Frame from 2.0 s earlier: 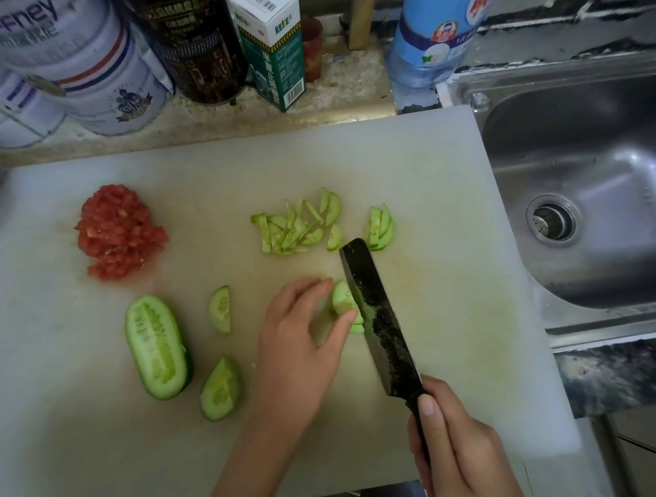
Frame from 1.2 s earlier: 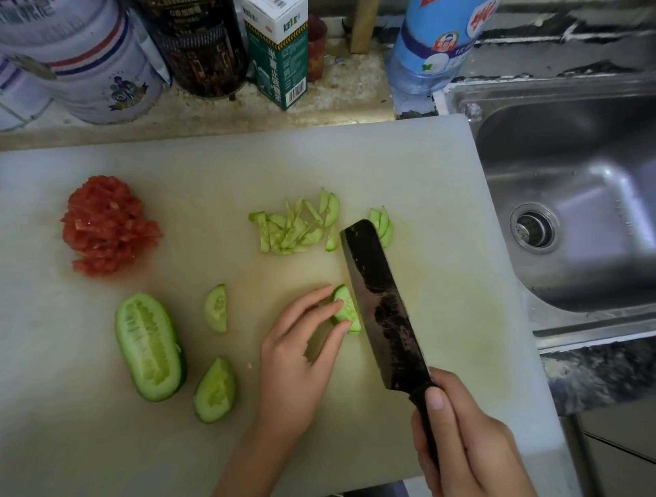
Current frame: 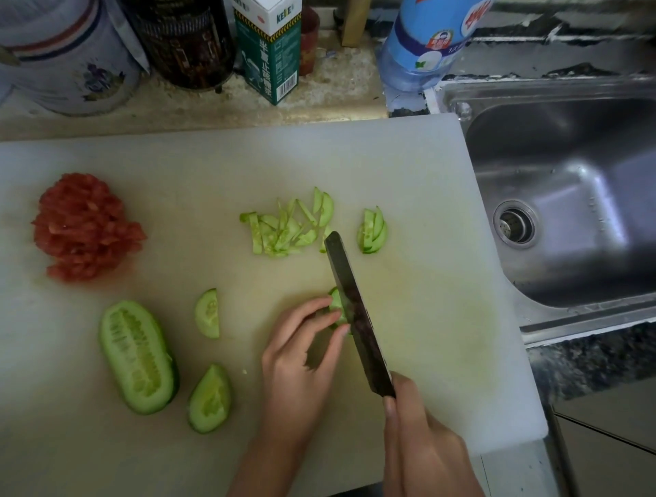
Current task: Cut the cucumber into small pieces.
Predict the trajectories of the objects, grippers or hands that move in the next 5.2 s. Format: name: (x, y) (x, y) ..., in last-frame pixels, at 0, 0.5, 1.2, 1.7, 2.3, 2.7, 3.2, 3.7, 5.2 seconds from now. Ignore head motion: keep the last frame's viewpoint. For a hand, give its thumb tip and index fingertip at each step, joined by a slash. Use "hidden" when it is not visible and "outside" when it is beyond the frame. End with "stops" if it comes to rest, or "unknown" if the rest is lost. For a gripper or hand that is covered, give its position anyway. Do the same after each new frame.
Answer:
black kitchen knife: (368, 343) (362, 326) (374, 339) (369, 339) (355, 333) (408, 302) (433, 345) (433, 319) (301, 351)
stack of cucumber slices: (338, 306) (339, 308) (336, 312) (337, 313) (335, 310) (342, 303) (334, 296) (325, 237) (325, 238)
half-moon cucumber slice: (208, 314) (208, 314) (208, 314) (208, 314) (208, 314) (208, 314) (208, 314) (208, 314) (266, 326)
left hand: (341, 323)/(338, 313) (341, 324)/(338, 312) (330, 322)/(330, 309) (330, 321)/(332, 312) (333, 320)/(332, 307) (336, 321)/(336, 307) (352, 319)/(327, 271) (316, 282)/(298, 244) (255, 356)/(255, 343)
right hand: (397, 402)/(371, 362) (367, 383)/(357, 366) (416, 422)/(377, 384) (398, 424)/(375, 385) (366, 388)/(356, 372) (436, 371)/(408, 373) (489, 398)/(457, 391) (502, 354)/(476, 350) (353, 406)/(337, 391)

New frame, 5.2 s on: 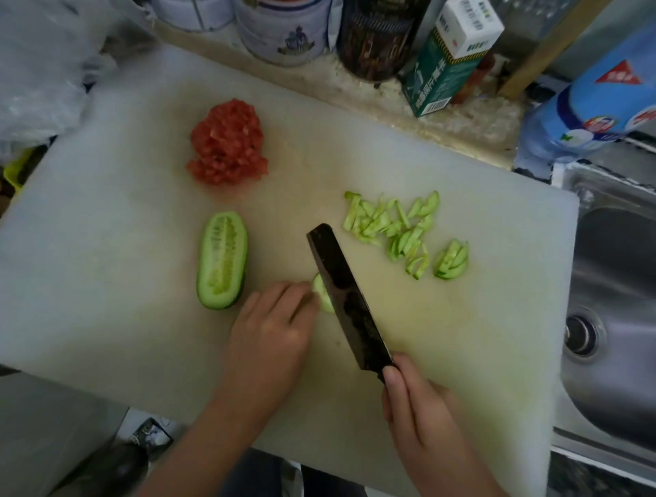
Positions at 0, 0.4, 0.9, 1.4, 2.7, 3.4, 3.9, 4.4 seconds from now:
black kitchen knife: (359, 322) (340, 299) (334, 294) (317, 244) (381, 269) (347, 341) (351, 351) (371, 340)
tapered cucumber end piece: hidden hidden hidden hidden (259, 324) (304, 301) (303, 298) (269, 332)
left hand: (301, 312)/(307, 301) (300, 308)/(310, 295) (298, 306)/(308, 297) (297, 304)/(306, 299) (260, 357)/(248, 322) (297, 323)/(290, 312) (287, 316)/(282, 319) (267, 349)/(252, 330)
right hand: (389, 388)/(371, 373) (353, 336)/(357, 347) (348, 340)/(345, 347) (326, 281)/(332, 300) (422, 315)/(418, 330) (403, 394)/(381, 352) (404, 400)/(388, 360) (411, 379)/(389, 368)

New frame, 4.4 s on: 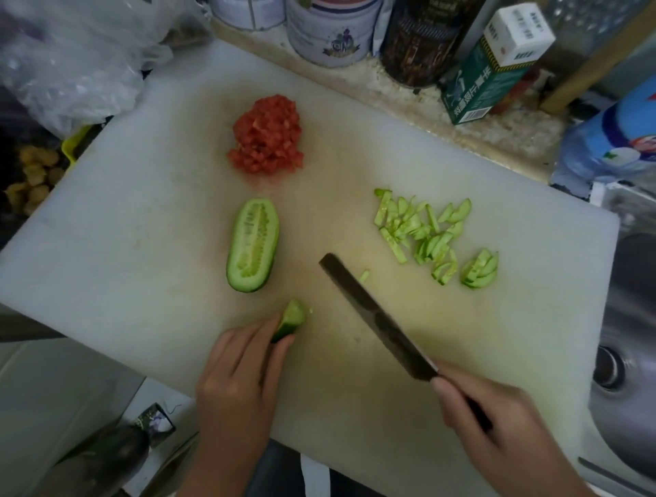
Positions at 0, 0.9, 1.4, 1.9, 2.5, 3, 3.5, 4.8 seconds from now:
black kitchen knife: (395, 336) (374, 355) (373, 352) (473, 279) (453, 297) (389, 344) (368, 355) (380, 358)
tapered cucumber end piece: (290, 320) (325, 293) (327, 288) (324, 292) (323, 291) (313, 303) (326, 287) (332, 287)
left hand: (288, 336)/(274, 317) (320, 316)/(310, 301) (309, 312)/(308, 305) (318, 307)/(309, 287) (316, 305)/(309, 285) (313, 307)/(314, 293) (302, 307)/(306, 307) (306, 308)/(309, 308)
right hand: (434, 378)/(410, 368) (423, 419)/(402, 374) (421, 411)/(404, 373) (517, 316)/(494, 356) (481, 362)/(451, 343) (441, 420)/(423, 374) (418, 416)/(398, 373) (431, 420)/(412, 382)

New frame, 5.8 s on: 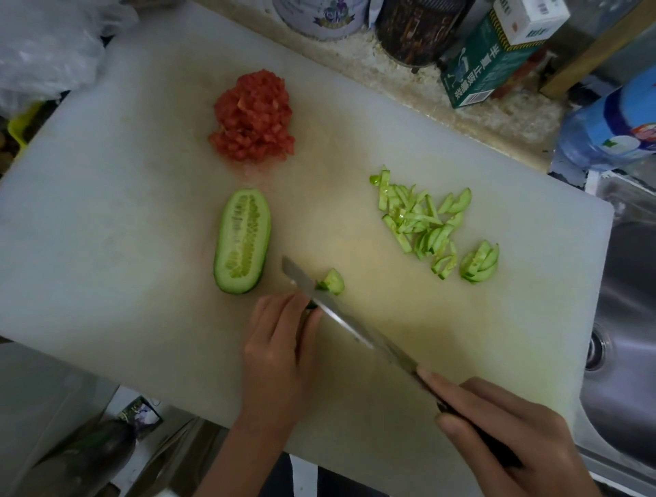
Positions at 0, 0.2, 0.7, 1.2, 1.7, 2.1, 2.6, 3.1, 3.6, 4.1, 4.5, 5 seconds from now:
black kitchen knife: (379, 343) (377, 353) (377, 352) (367, 317) (390, 346) (378, 349) (377, 350) (393, 305) (373, 354) (374, 355) (371, 339) (376, 351)
left hand: (312, 307)/(308, 295) (306, 311)/(309, 304) (305, 307)/(307, 302) (315, 303)/(304, 290) (314, 296)/(310, 278) (311, 309)/(311, 294) (309, 311)/(312, 300) (316, 308)/(308, 296) (307, 312)/(313, 306) (305, 314)/(311, 305) (315, 313)/(316, 298) (313, 309)/(310, 297)
right hand: (440, 411)/(416, 366) (438, 419)/(418, 376) (435, 420)/(413, 375) (406, 369)/(390, 332) (449, 424)/(427, 381) (434, 423)/(415, 382) (431, 424)/(407, 380) (435, 355)/(413, 323) (439, 422)/(414, 378) (436, 424)/(412, 388) (419, 400)/(399, 358) (436, 411)/(410, 368)

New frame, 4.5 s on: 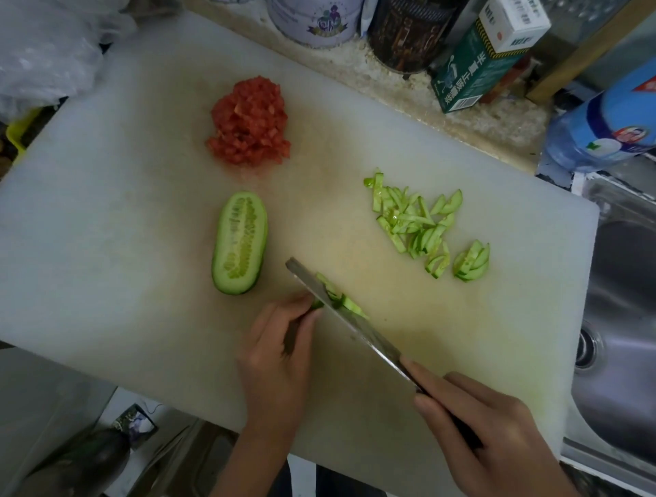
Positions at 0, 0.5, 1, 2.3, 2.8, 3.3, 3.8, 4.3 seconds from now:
black kitchen knife: (367, 336) (372, 347) (368, 354) (362, 347) (335, 383) (339, 373) (349, 364) (341, 392)
tapered cucumber end piece: (322, 291) (318, 289) (321, 287) (320, 286) (300, 313) (304, 310) (299, 317) (301, 314)
left hand: (312, 312)/(313, 297) (310, 307)/(306, 296) (303, 307)/(306, 309) (298, 313)/(306, 307) (279, 342)/(291, 334) (286, 340)/(292, 331) (291, 337)/(287, 324) (280, 343)/(288, 340)
right hand: (415, 394)/(394, 354) (431, 403)/(405, 362) (430, 416)/(408, 376) (422, 417)/(400, 374) (391, 451)/(366, 421) (384, 443)/(363, 405) (393, 434)/(370, 394) (397, 454)/(376, 427)

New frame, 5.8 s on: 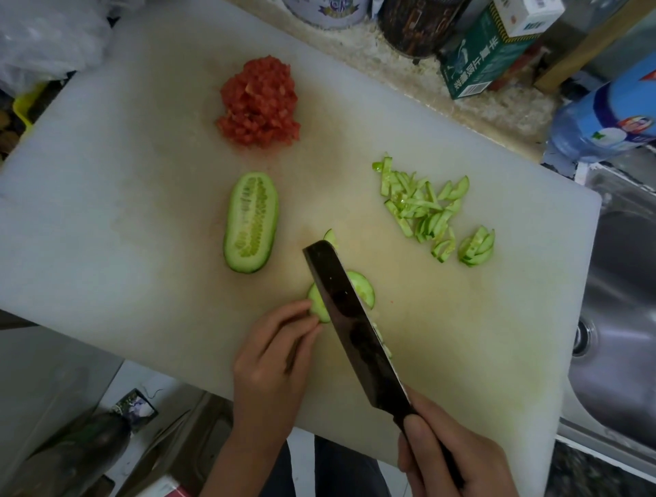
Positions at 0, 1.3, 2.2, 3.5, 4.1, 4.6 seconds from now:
black kitchen knife: (369, 354) (362, 350) (363, 359) (366, 354) (364, 296) (360, 336)
tapered cucumber end piece: (319, 303) (329, 304) (338, 307) (336, 303) (334, 301) (327, 300)
left hand: (311, 328)/(309, 313) (322, 307)/(316, 288) (330, 307)/(327, 300) stops
right hand: (423, 430)/(390, 384) (391, 425)/(376, 374) (390, 433)/(372, 383) (390, 412)/(374, 373) (397, 349)/(369, 331) (395, 393)/(371, 367)

